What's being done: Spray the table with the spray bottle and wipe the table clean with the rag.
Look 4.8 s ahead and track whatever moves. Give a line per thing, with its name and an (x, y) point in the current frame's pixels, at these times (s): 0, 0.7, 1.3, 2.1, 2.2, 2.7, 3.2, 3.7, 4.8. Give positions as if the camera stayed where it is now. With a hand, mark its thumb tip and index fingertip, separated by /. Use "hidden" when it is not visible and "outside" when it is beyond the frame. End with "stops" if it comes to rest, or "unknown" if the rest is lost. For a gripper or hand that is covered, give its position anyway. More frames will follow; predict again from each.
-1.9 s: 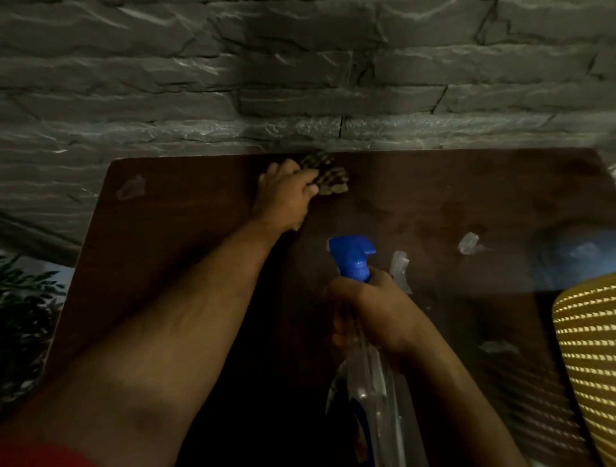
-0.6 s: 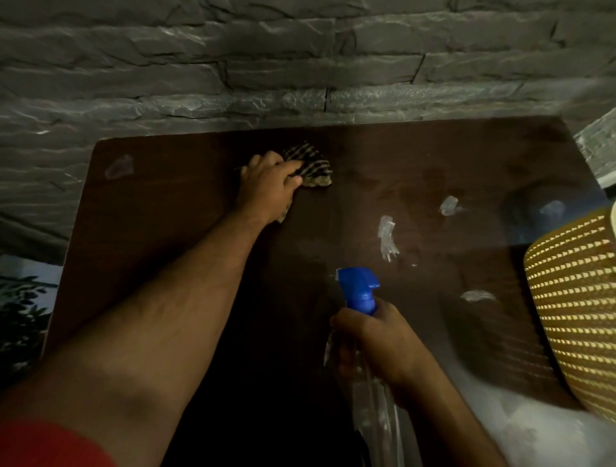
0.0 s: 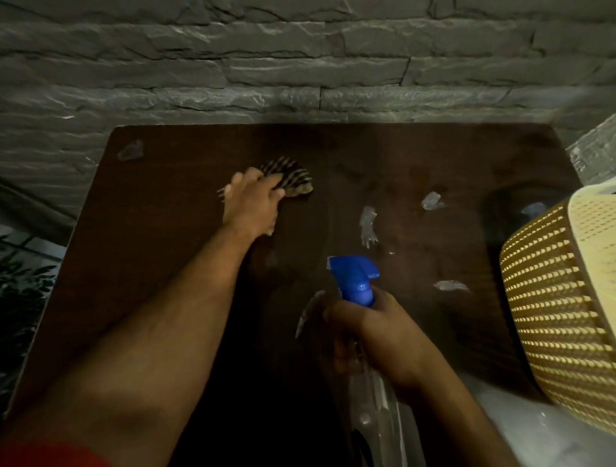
checkered rag: (283, 179) (271, 257) (293, 237) (304, 318) (298, 288) (336, 351) (339, 365) (317, 346) (323, 246)
clear spray bottle with blue nozzle: (368, 376) (400, 427) outside outside outside outside outside outside outside
left hand: (280, 186)/(277, 174) (264, 260)/(262, 243) (290, 260)/(290, 243) (293, 322)/(297, 298) (293, 297)/(293, 275) (330, 377)/(333, 349) (330, 384)/(329, 356) (318, 373)/(315, 344) (322, 258)/(315, 238)
right hand: (322, 315)/(321, 306) (350, 358)/(347, 346) (322, 399)/(328, 392) outside outside outside outside outside (416, 411)/(410, 395)

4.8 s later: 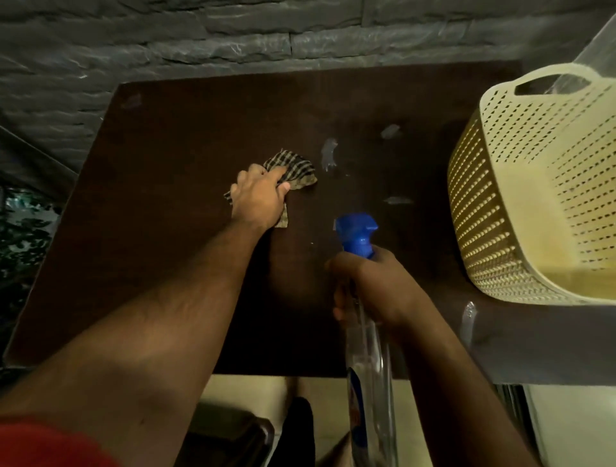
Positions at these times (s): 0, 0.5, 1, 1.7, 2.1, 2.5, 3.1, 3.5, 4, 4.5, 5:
checkered rag: (287, 171) (284, 98) (291, 72) (320, 98) (323, 79) (322, 84) (310, 104) (299, 108) (324, 94) (337, 146) (326, 135)
clear spray bottle with blue nozzle: (364, 335) (348, 200) (344, 114) (349, 163) (357, 164) (345, 168) (353, 174) (352, 190) (346, 192) (351, 196) (353, 200)
left hand: (285, 180)/(281, 165) (282, 102)/(278, 93) (287, 74)/(283, 69) (312, 103)/(312, 95) (315, 89)/(316, 81) (314, 94)/(315, 85) (304, 98)/(306, 90) (290, 103)/(292, 95) (318, 95)/(319, 86) (324, 148)/(332, 137) (320, 133)/(322, 126)
right hand: (327, 263)/(330, 259) (317, 145)/(323, 149) (322, 61)/(326, 65) (322, 119)/(326, 120) (327, 120)/(330, 123) (317, 128)/(321, 131) (323, 137)/(328, 135) (320, 152)/(326, 155) (318, 155)/(323, 155) (326, 158)/(330, 156) (325, 161)/(329, 157)

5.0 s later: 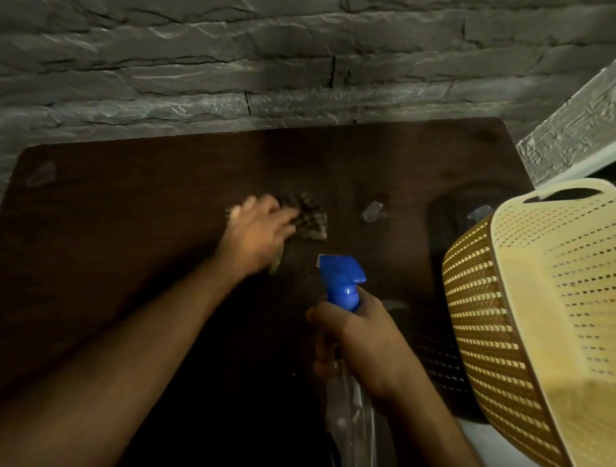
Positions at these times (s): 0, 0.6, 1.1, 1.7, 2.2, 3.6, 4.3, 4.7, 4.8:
checkered rag: (299, 217) (317, 234) (318, 284) (276, 232) (281, 243) (299, 299) (318, 330) outside (275, 418)
clear spray bottle with blue nozzle: (347, 376) (335, 398) (358, 445) outside outside outside outside outside outside
left hand: (291, 218)/(293, 203) (305, 240)/(307, 231) (306, 301)/(309, 283) (272, 249)/(269, 230) (274, 255)/(270, 237) (292, 317)/(288, 291) (313, 346)/(309, 317) outside (272, 446)/(269, 403)
right hand: (306, 311)/(310, 298) (294, 327)/(297, 312) (316, 378)/(317, 364) outside/(346, 454) outside outside outside outside outside

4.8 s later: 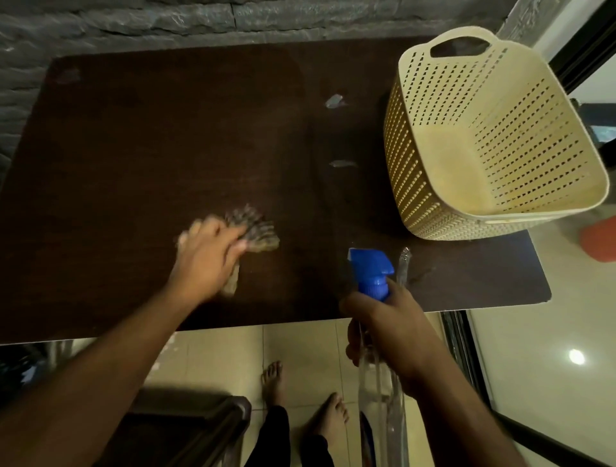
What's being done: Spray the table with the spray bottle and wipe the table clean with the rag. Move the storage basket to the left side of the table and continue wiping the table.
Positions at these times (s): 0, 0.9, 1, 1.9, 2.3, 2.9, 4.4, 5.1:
checkered rag: (247, 231) (309, 273) (307, 283) (290, 291) (262, 285) (326, 266) (355, 269) (355, 269)
clear spray bottle with blue nozzle: (379, 364) (352, 344) (345, 344) (322, 340) (325, 317) (487, 271) (576, 243) (576, 243)
left hand: (243, 242)/(244, 228) (314, 299)/(315, 285) (314, 312)/(311, 303) (276, 316)/(279, 298) (251, 289)/(258, 273) (323, 249)/(320, 237) (396, 175)/(382, 178) (445, 170)/(426, 150)
right hand: (338, 303)/(346, 292) (311, 258)/(319, 250) (303, 255)/(313, 247) (271, 262)/(283, 227) (287, 248)/(298, 203) (472, 217)/(489, 174) (586, 305)/(592, 121) (577, 181)/(563, 158)

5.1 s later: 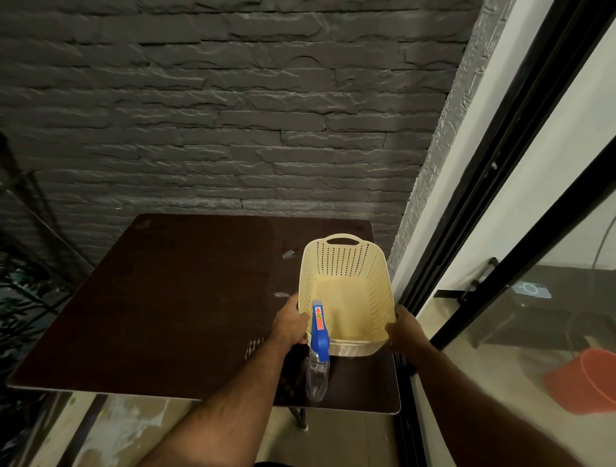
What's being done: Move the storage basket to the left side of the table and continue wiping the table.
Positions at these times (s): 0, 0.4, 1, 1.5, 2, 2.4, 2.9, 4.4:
cream plastic storage basket: (346, 294) (321, 259) (229, 218) (188, 221) (165, 227) (133, 231) (131, 227) (135, 222)
left hand: (310, 310)/(307, 297) (273, 276)/(277, 256) (173, 235)/(179, 213) (135, 236)/(141, 217) (110, 239)/(120, 222) (80, 237)/(93, 224) (81, 236)/(93, 223) (98, 232)/(96, 222)
right hand: (388, 325)/(390, 310) (359, 284)/(360, 269) (264, 239)/(270, 221) (215, 244)/(222, 228) (191, 243)/(201, 230) (153, 247)/(162, 236) (143, 244)/(150, 233) (129, 227)/(155, 223)

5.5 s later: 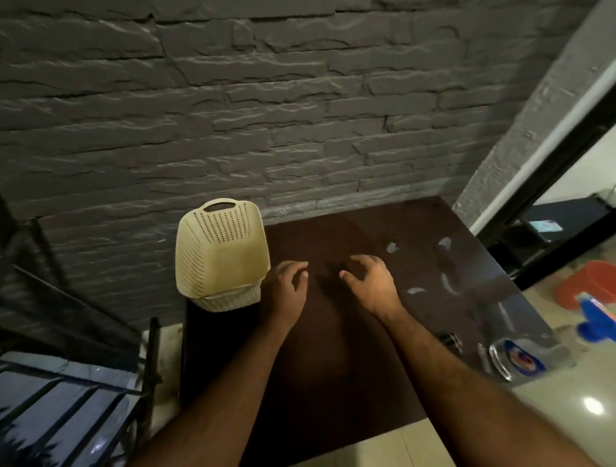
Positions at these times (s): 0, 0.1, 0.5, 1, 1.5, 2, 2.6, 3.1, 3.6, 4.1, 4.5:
checkered rag: (448, 343) (448, 343) (448, 343) (448, 343) (448, 343) (447, 357) (445, 355) (446, 340) (407, 293) (334, 232) (324, 221)
clear spray bottle with blue nozzle: (544, 349) (544, 349) (544, 349) (544, 349) (544, 349) (561, 344) (555, 343) (559, 341) (518, 308) (435, 249) (413, 238)
left hand: (303, 272)/(305, 264) (328, 277)/(328, 267) (438, 306)/(435, 291) (478, 316)/(473, 304) (471, 337)/(450, 326) (489, 369)/(450, 362) (467, 367)/(445, 360) (463, 333)/(456, 337) (411, 276)/(420, 279) (340, 209)/(335, 221) (333, 209)/(323, 216)
right hand: (343, 272)/(352, 255) (366, 275)/(374, 259) (478, 277)/(483, 256) (602, 256)/(597, 251) outside/(585, 307) (597, 365)/(558, 294) (573, 345)/(550, 306) (573, 340)/(553, 304) (506, 281)/(496, 267) (408, 215)/(407, 212) (390, 208)/(386, 209)

